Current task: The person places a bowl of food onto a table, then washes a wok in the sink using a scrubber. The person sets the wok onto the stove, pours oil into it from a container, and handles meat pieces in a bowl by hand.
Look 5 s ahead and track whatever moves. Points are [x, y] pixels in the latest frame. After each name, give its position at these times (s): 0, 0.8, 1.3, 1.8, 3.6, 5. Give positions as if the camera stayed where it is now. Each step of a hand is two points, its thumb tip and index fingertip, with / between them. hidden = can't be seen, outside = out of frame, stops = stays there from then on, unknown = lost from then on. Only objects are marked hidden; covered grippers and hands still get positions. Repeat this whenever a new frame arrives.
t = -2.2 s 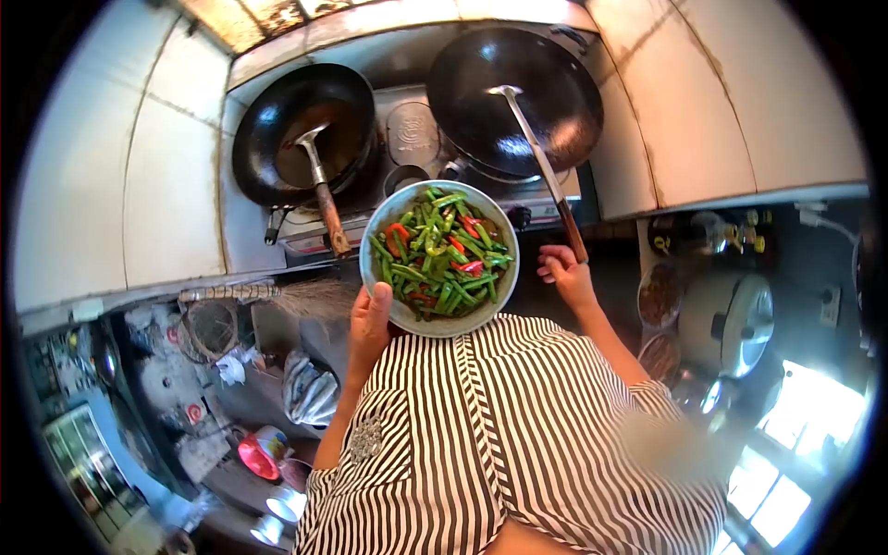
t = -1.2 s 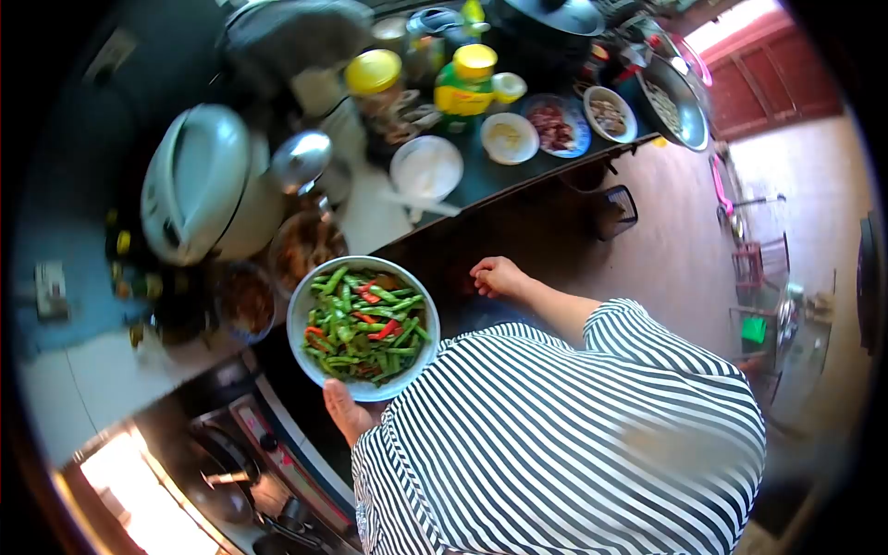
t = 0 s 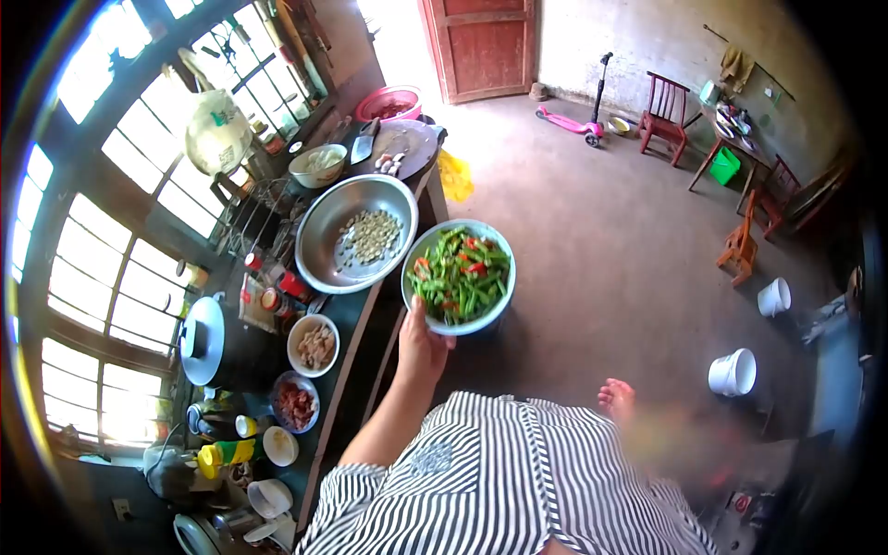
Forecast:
bowl of green beans and peppers: [459, 276] [616, 142] [683, 136] [733, 148] [734, 162] hidden
left hand: [415, 298]/[436, 292] [599, 129]/[605, 139] [674, 117]/[677, 128] [729, 132]/[730, 140] [730, 165]/[728, 168] [732, 425]/[734, 411]
right hand: [609, 384]/[604, 383] [651, 295]/[647, 299] [704, 257]/[701, 260] [730, 246]/[726, 251] unknown

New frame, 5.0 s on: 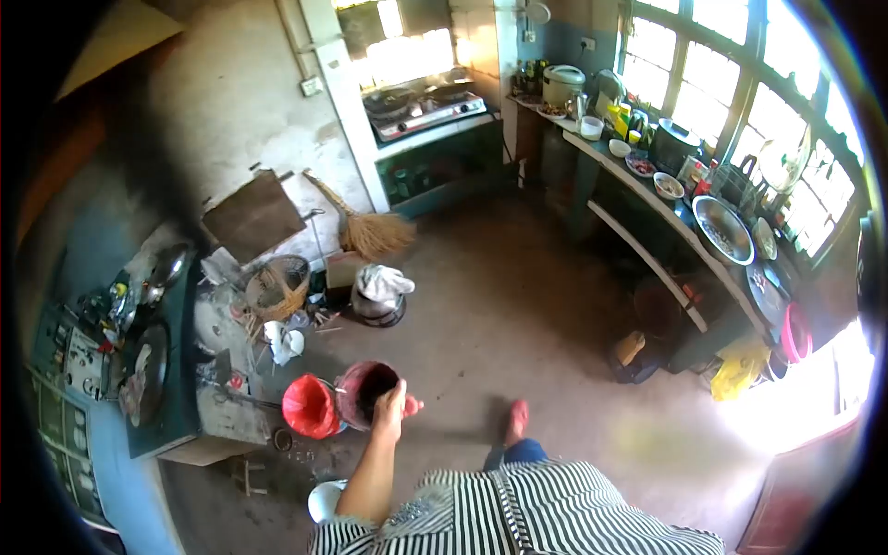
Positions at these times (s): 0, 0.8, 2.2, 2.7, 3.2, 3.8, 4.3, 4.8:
large black wok: [441, 83] [441, 83] [445, 73] [421, 80] [401, 174] hidden hidden [283, 553]
long metal spatula with dark handle: hidden [459, 64] [454, 53] [453, 58] [422, 92] [357, 343] [304, 389] [256, 443]
left hand: [399, 385]/[404, 407] [434, 173]/[437, 177] [444, 82]/[441, 85] [464, 98]/[459, 101] [486, 171]/[484, 178] unknown
right hand: [592, 475]/[589, 474] [571, 241]/[568, 242] [471, 73]/[471, 76] [479, 82]/[483, 86] [455, 132]/[461, 132] [379, 336]/[385, 339] [340, 392]/[353, 393] [309, 456]/[322, 455]

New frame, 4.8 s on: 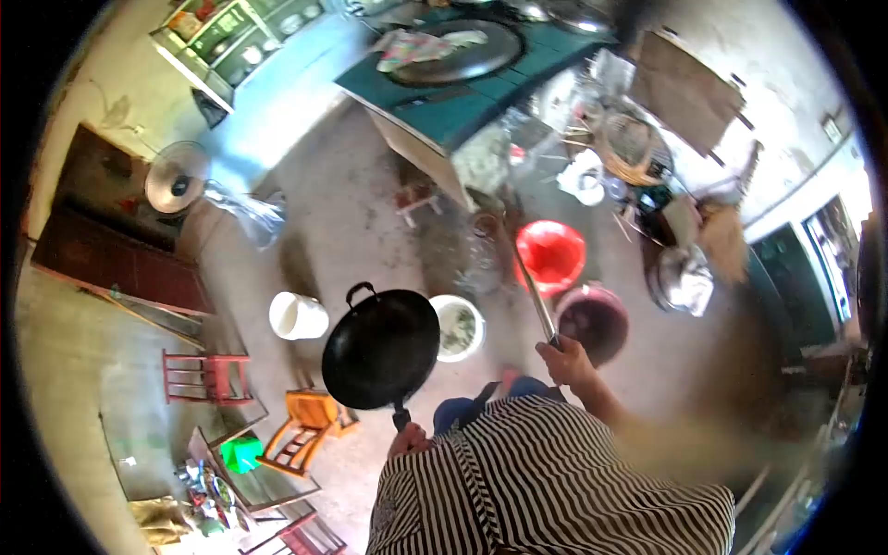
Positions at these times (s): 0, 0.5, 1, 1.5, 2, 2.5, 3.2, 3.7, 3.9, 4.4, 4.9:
large black wok: [382, 348] [279, 294] [256, 188] [264, 105] [308, 39] [351, 0] outside outside stops
long metal spatula with dark handle: [530, 284] [298, 215] [273, 170] [266, 106] [311, 48] [351, 5] outside outside outside [379, 8] [376, 7]
left hand: [414, 415]/[407, 430] [291, 334]/[285, 345] [254, 229]/[250, 234] [255, 136]/[251, 141] [295, 62]/[290, 64] [337, 16]/[333, 18] outside/[365, 2] [375, 8]/[376, 9] stops
right hand: [538, 345]/[545, 358] [316, 262]/[329, 273] [282, 192]/[295, 195] [275, 111]/[281, 110] [314, 53]/[320, 51] [350, 11]/[355, 7] outside outside/[380, 2] outside/[374, 4] outside/[381, 2] outside

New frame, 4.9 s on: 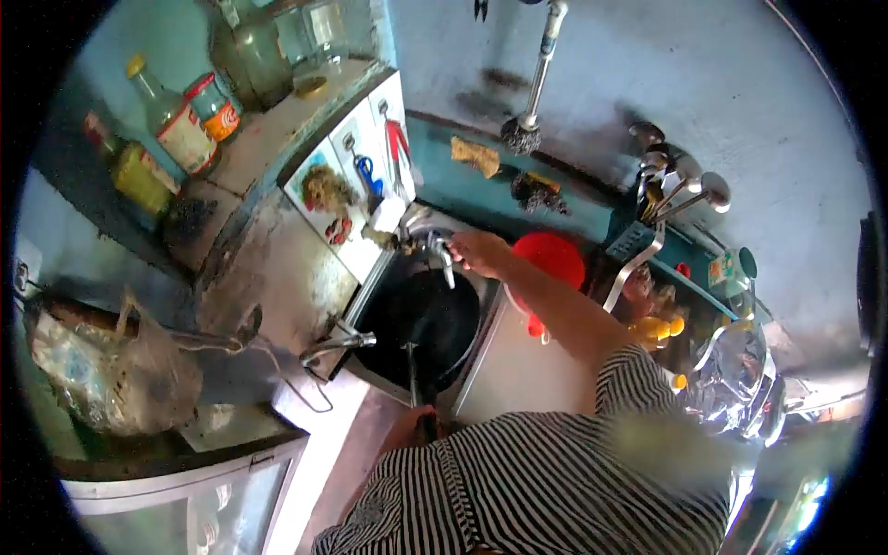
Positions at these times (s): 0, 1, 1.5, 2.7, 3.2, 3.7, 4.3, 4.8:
long metal spatula with dark handle: [413, 382] [412, 376] [412, 387] [406, 398] [389, 399] [380, 400] [379, 393] [379, 389]
long-handled steel wool scrubber: [537, 86] [553, 111] [456, 328] hidden hidden hidden hidden hidden
left hand: [431, 407]/[435, 415] [431, 408]/[437, 416] [428, 410]/[430, 416] [423, 427]/[415, 425] [406, 425]/[398, 424] [393, 423]/[386, 421] stops
right hand: [451, 252]/[458, 254] [549, 30]/[534, 36] [451, 339]/[437, 333] [454, 330]/[455, 331] [461, 330]/[462, 328] [470, 336]/[471, 336] [435, 353]/[435, 353] [444, 350]/[441, 347]

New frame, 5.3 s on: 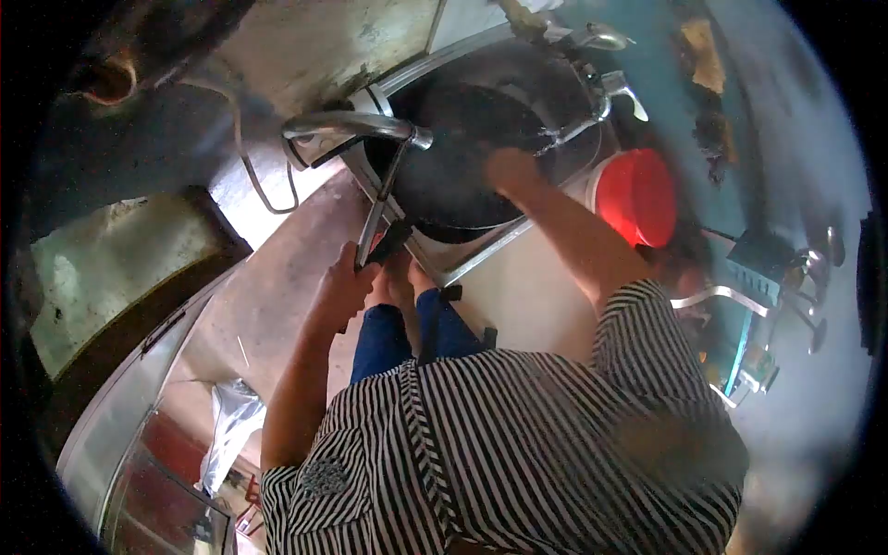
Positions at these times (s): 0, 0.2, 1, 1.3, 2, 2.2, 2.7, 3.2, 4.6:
long metal spatula with dark handle: [377, 208] [379, 206] [381, 205] [395, 199] [408, 190] [403, 192] [402, 194] [396, 194] [364, 182]
long-handled steel wool scrubber: hidden [509, 198] [489, 164] [474, 185] [492, 144] [488, 140] [470, 157] [495, 139] [506, 136]
left hand: [374, 266]/[363, 257] [374, 267]/[363, 257] [375, 264]/[364, 258] [377, 251]/[363, 233] [389, 195]/[387, 208] [382, 200]/[380, 211] [380, 197]/[376, 210] [378, 205]/[370, 212] [331, 242]/[319, 243]
right hand: [488, 174]/[487, 174] [538, 205]/[525, 195] [505, 177]/[494, 165] [510, 200]/[506, 196] [511, 170]/[507, 162] [507, 161]/[497, 149] [491, 173]/[482, 169] [514, 162]/[502, 157] [532, 170]/[525, 147]

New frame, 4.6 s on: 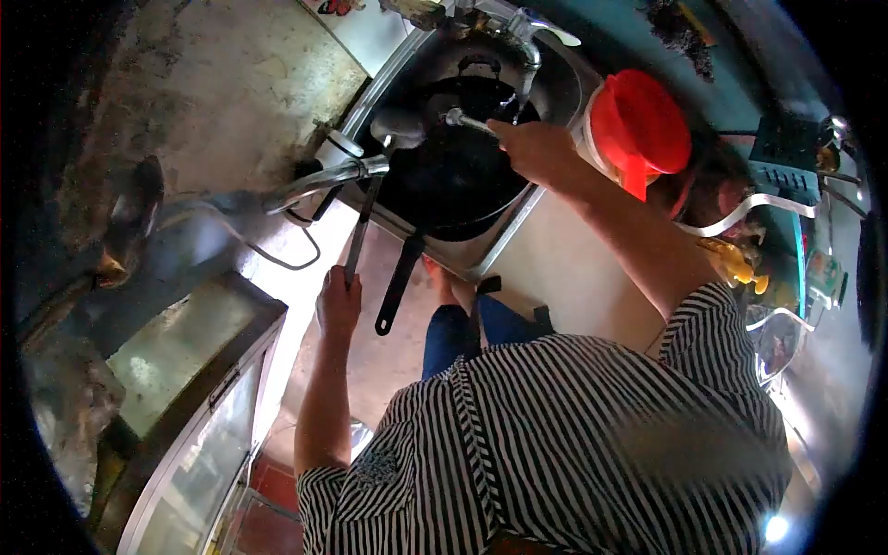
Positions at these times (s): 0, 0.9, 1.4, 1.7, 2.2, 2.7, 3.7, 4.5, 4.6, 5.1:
long metal spatula with dark handle: [365, 215] [373, 234] [376, 236] [376, 236] [375, 238] [374, 235] [374, 238] [376, 229] [376, 237] [374, 238]
long-handled steel wool scrubber: [469, 122] [442, 150] [440, 164] [485, 194] [493, 156] [432, 190] [468, 175] hidden hidden hidden
left hand: [356, 276]/[345, 281] [391, 303]/[383, 302] [396, 304]/[382, 306] [394, 302]/[384, 301] [395, 305]/[383, 304] [396, 304]/[384, 303] [394, 303]/[382, 301] [393, 294]/[379, 289] [396, 307]/[380, 304] [401, 306]/[383, 301]
right hand: [507, 144]/[493, 124] [474, 175]/[474, 171] [466, 182]/[457, 178] [515, 183]/[507, 180] [520, 167]/[519, 165] [470, 203]/[468, 200] [516, 201]/[494, 179] unknown

